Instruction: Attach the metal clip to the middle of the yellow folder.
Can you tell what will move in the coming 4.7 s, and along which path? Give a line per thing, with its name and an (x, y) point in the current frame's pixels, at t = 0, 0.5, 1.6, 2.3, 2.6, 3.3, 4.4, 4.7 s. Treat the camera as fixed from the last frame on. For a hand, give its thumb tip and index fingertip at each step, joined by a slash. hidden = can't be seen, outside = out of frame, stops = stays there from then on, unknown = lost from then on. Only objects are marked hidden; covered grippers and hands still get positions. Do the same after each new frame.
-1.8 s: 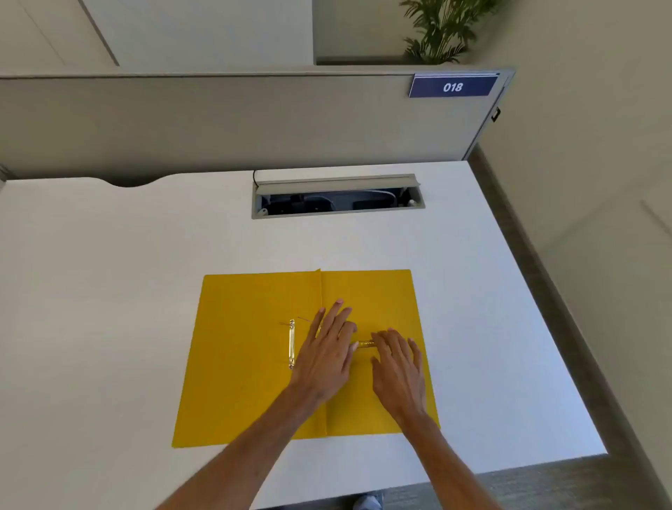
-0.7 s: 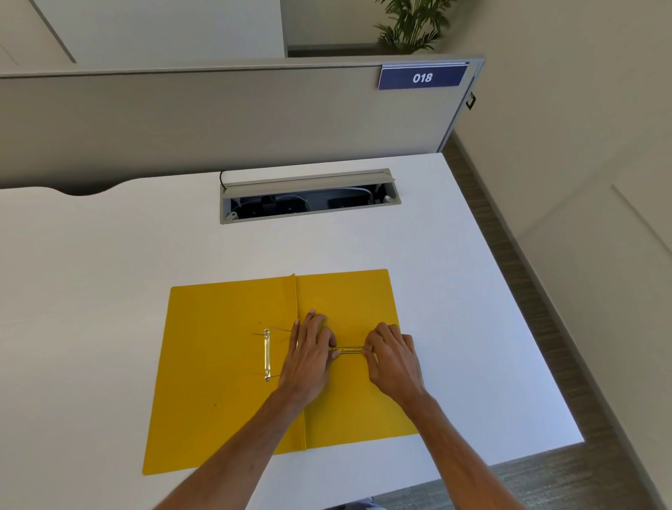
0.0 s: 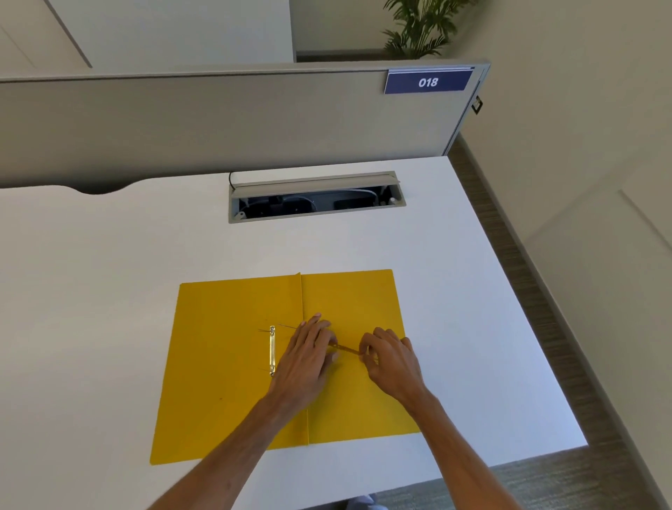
gold metal clip strip: (350, 349) (298, 331) (325, 338) (310, 349) (311, 350) (314, 351) (317, 350) (321, 351)
left hand: (337, 351)/(334, 341) (275, 354)/(284, 336) (305, 371)/(312, 357) (303, 378)/(309, 359) (304, 379)/(310, 360) (305, 374)/(310, 360) (304, 382)/(310, 357) (307, 378)/(311, 359)
right hand: (363, 353)/(362, 352) (305, 340)/(308, 342) (327, 343)/(325, 346) (310, 355)/(311, 353) (311, 356)/(314, 350) (314, 357)/(317, 349) (315, 357)/(320, 351) (320, 358)/(324, 350)

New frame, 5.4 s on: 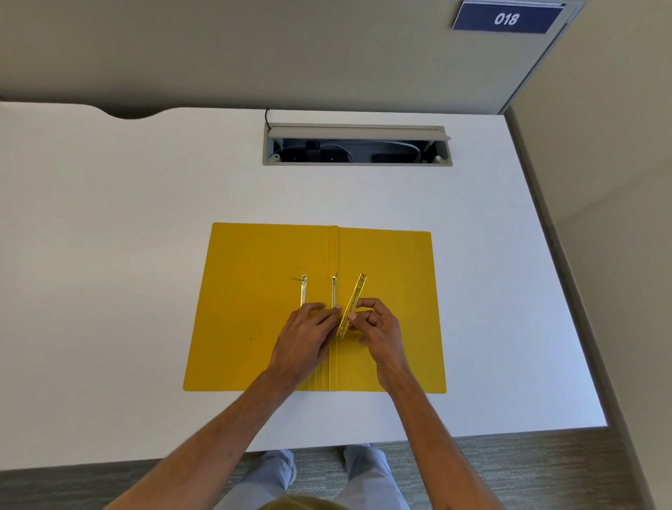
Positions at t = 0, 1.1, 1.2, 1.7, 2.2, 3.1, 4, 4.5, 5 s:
gold metal clip strip: (352, 306) (335, 297) (335, 298) (335, 299) stops
left hand: (336, 329)/(341, 312) (330, 284)/(341, 275) (330, 284)/(342, 278) (330, 285)/(339, 279) (329, 287)/(333, 275) (327, 313)/(331, 284) (328, 316)/(336, 297) (331, 317)/(336, 294) (335, 316)/(336, 296)
right hand: (350, 313)/(354, 306) (336, 305)/(335, 300) (337, 306)/(336, 301) (337, 306)/(337, 302) (337, 305)/(338, 302) (337, 308)/(342, 312) (337, 321)/(338, 322) (345, 333)/(344, 334) (345, 335)/(339, 333)

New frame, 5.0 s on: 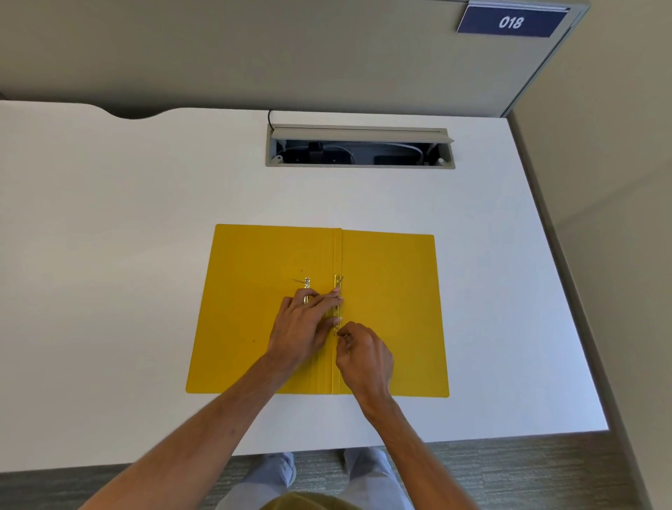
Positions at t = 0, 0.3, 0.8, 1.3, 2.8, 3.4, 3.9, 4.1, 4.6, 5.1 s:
left hand: (337, 318)/(338, 298) (338, 318)/(338, 298) (337, 317)/(338, 298) (335, 316)/(339, 298) (334, 322)/(335, 285) (336, 320)/(336, 285) (336, 318)/(338, 284) (336, 319)/(338, 284) (333, 319)/(336, 287) (334, 318)/(335, 280)
right hand: (347, 338)/(342, 336) (342, 338)/(335, 340) (344, 349)/(342, 346) (362, 317)/(359, 315) (347, 274)/(349, 277) (347, 272)/(345, 274) (336, 267)/(340, 268) (334, 266)/(338, 266) (351, 289)/(336, 284) (346, 274)/(349, 277)

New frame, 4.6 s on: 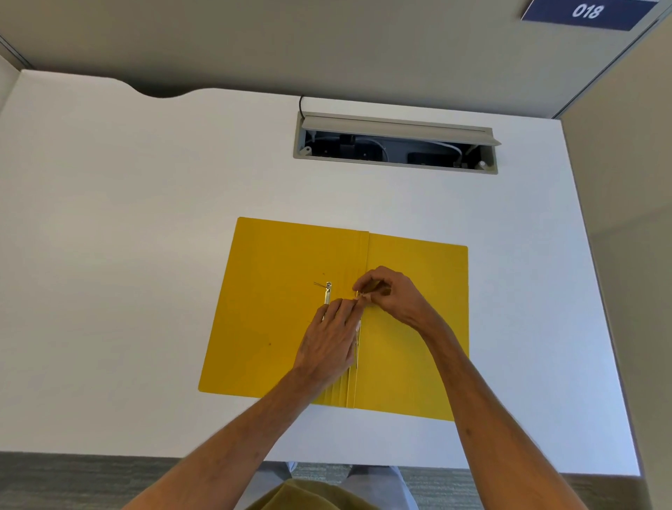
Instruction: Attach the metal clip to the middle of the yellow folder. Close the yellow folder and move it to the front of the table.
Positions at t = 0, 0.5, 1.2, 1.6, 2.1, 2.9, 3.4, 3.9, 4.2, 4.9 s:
yellow folder: (343, 315) (343, 315) (343, 315) (343, 315) (343, 315) (343, 315) (342, 319) (341, 329) (399, 332) (420, 325)
left hand: (354, 329)/(360, 296) (355, 328)/(360, 289) (359, 330)/(360, 292) (358, 331)/(360, 291) (360, 339)/(361, 301) (258, 307)/(245, 279) (221, 294)/(211, 276) (238, 243)/(257, 267) (363, 290)/(381, 282) (405, 350)/(409, 325)
right hand: (375, 299)/(360, 292) (371, 282)/(373, 285) (365, 277)/(365, 280) (359, 276)/(360, 279) (364, 273)/(369, 277) (299, 310)/(296, 295) (273, 325)/(276, 294) (264, 297)/(281, 283) (399, 301)/(398, 305) (489, 346)/(490, 339)

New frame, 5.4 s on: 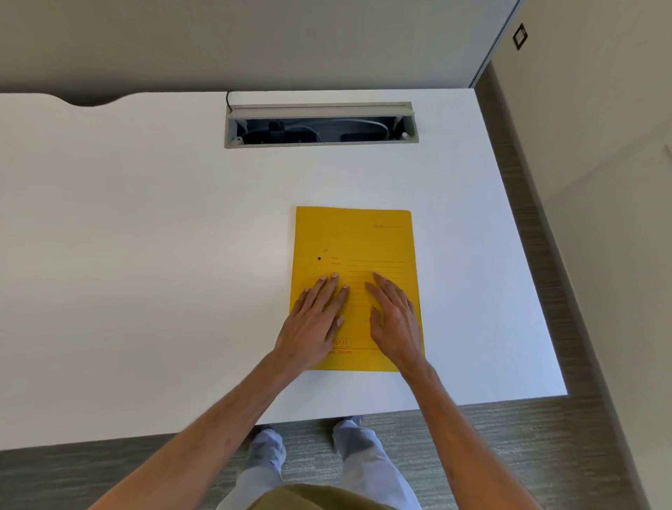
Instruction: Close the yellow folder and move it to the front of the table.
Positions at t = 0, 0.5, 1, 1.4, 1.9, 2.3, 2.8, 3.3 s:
yellow folder: (355, 286) (356, 286) (346, 278) (274, 248) (156, 185) (149, 160) (162, 160) (161, 161)
left hand: (340, 317)/(343, 286) (310, 290)/(294, 264) (301, 286)/(293, 268) (214, 255)/(205, 243) (89, 191)/(88, 188) (94, 165)/(89, 164) (117, 169)/(107, 158) (125, 179)/(114, 164)
right hand: (375, 311)/(370, 284) (373, 308)/(382, 280) (389, 285)/(411, 267) (325, 252)/(328, 247) (219, 188)/(224, 182) (202, 162)/(212, 153) (206, 163)/(220, 157) (204, 170)/(216, 153)

